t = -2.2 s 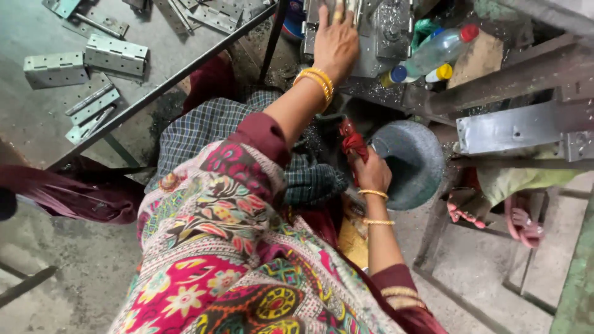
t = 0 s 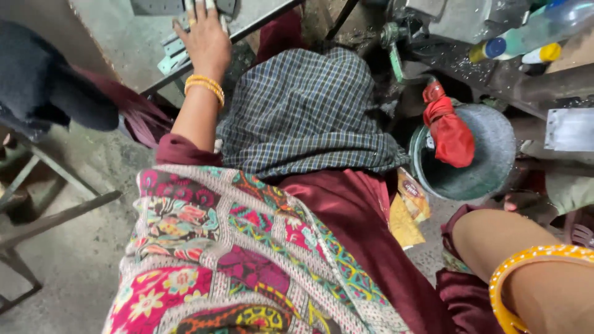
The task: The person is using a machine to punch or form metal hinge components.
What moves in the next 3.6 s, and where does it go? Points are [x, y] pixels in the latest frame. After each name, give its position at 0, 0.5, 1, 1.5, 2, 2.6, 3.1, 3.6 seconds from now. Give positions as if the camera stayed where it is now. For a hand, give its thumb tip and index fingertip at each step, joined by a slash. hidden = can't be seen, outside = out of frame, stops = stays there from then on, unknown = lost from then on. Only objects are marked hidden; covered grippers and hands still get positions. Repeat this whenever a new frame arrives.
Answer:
red cloth-wrapped lever handle: [447, 128] [447, 128] [447, 128] [447, 128] [426, 157] [426, 157] [430, 156] [413, 160]
perforated steel hinge: [178, 45] [179, 40] [180, 36] [226, 24] [442, 43] [452, 24] [451, 25] [447, 9]
left hand: [222, 23]/[209, 3] [222, 39]/[216, 47] [184, 57]/[171, 31] [224, 12]/[205, 0] [437, 76]/[437, 59] [449, 56]/[439, 36] [448, 59]/[439, 49] [453, 35]/[443, 33]

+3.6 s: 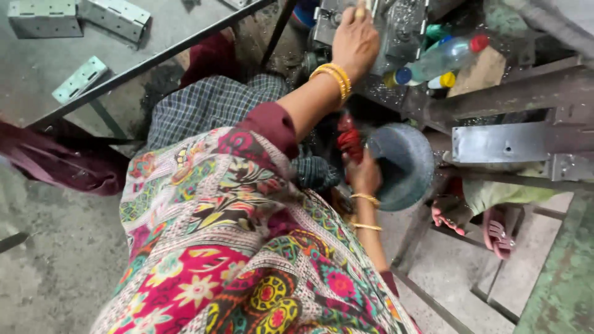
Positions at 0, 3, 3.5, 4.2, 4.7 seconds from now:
red cloth-wrapped lever handle: [349, 141] [349, 155] [349, 155] [371, 144] [364, 146]
left hand: [373, 37]/[366, 36] outside [182, 57]/[174, 57] [371, 20]/[364, 15] [373, 20]/[367, 13]

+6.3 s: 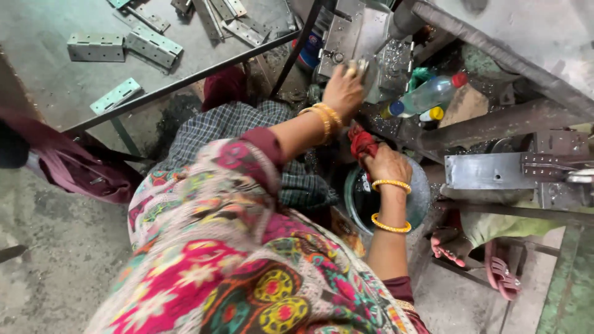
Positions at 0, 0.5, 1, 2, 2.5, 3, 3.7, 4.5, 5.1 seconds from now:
red cloth-wrapped lever handle: [363, 146] [350, 159] [356, 158] [350, 154] [345, 156] [347, 152] [358, 151] [363, 152] [353, 153]
perforated steel hinge: [356, 71] [362, 53] [370, 47] [372, 25] hidden hidden hidden hidden hidden
perforated steel hinge: [153, 46] [153, 46] [153, 46] [153, 46] [165, 47] [191, 33] [271, 40] [366, 48] [367, 40]
left hand: [359, 92]/[358, 82] [369, 76]/[363, 66] [369, 67]/[365, 62] [377, 52]/[369, 43] [175, 55]/[137, 32] [185, 38]/[182, 32] [249, 56]/[250, 58] [372, 76]/[362, 69] [368, 66]/[362, 58]
right hand: [364, 155]/[380, 151] [347, 172]/[360, 171] [351, 168]/[360, 168] [351, 165]/[365, 165] [375, 151]/[390, 150] [380, 149]/[395, 149] [371, 153]/[388, 150] [356, 165]/[371, 167] [351, 164]/[361, 168]

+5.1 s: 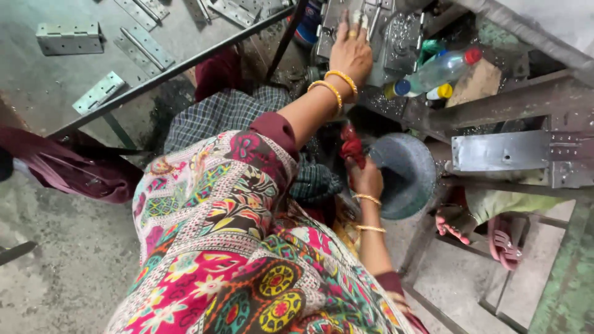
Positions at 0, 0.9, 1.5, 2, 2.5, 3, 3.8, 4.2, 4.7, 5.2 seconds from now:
red cloth-wrapped lever handle: [352, 148] [354, 151] [366, 134] [365, 134] [359, 149] [348, 147] [362, 144] [365, 139] [367, 135] [364, 142]
perforated steel hinge: [364, 20] [367, 13] [363, 65] [349, 55] [367, 37] [355, 37] [364, 37] [364, 21] [369, 15] hidden
left hand: [366, 49]/[359, 40] [372, 33]/[367, 28] [360, 92]/[371, 75] [350, 90]/[347, 79] [367, 59]/[366, 41] [358, 63]/[356, 59] [363, 60]/[358, 61] [370, 48]/[360, 50] [372, 36]/[370, 36] [321, 41]/[324, 23]
right hand: [351, 156]/[361, 159] [354, 155]/[367, 156] [367, 141]/[381, 141] [362, 143]/[382, 144] [355, 155]/[370, 158] [349, 158]/[363, 163] [357, 152]/[370, 153] [363, 147]/[373, 151] [365, 146]/[376, 151] [363, 153]/[376, 154]

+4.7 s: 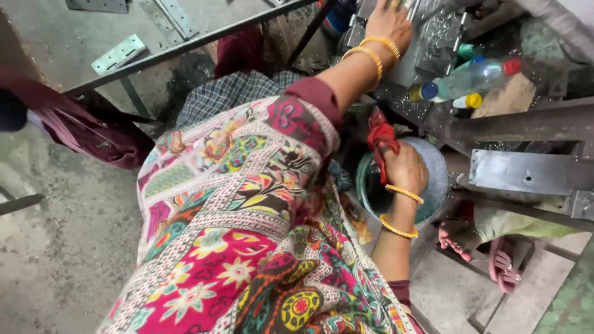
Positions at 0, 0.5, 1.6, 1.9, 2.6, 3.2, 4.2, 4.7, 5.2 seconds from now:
red cloth-wrapped lever handle: [381, 136] [376, 143] [393, 139] [391, 136] [392, 134] [380, 137] [387, 135] [370, 146] [377, 144]
perforated steel hinge: [97, 5] [97, 5] [114, 33] [113, 33] outside [415, 45] [419, 24] [407, 31] [410, 24]
left hand: [403, 33]/[399, 32] [350, 32]/[356, 13] [135, 37]/outside [136, 34]/outside [139, 6]/[116, 3] [395, 84]/[398, 72] [402, 57]/[389, 56] [399, 64]/[389, 58] [402, 47]/[397, 37]
right hand: [377, 148]/[387, 154] [375, 154]/[386, 157] [401, 144]/[413, 144] [399, 143]/[413, 141] [399, 139]/[411, 139] [384, 148]/[392, 148] [384, 144]/[399, 149] [367, 154]/[374, 159] [375, 152]/[381, 156]

